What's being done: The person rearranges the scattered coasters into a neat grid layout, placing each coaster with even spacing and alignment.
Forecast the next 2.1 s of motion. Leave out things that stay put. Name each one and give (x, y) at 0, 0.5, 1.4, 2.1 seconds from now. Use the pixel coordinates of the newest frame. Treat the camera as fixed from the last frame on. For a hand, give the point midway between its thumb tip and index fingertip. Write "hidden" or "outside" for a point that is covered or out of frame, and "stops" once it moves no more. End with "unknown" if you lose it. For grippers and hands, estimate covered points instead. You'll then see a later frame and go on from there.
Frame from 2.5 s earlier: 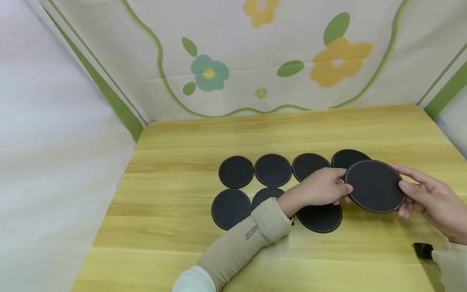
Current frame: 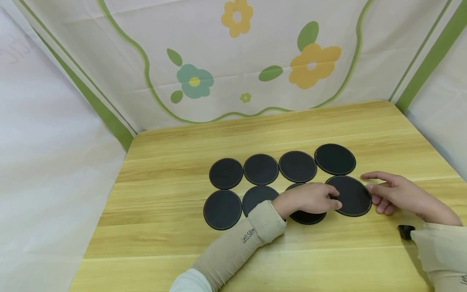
right hand: (367, 183) (367, 183) (353, 181) unknown

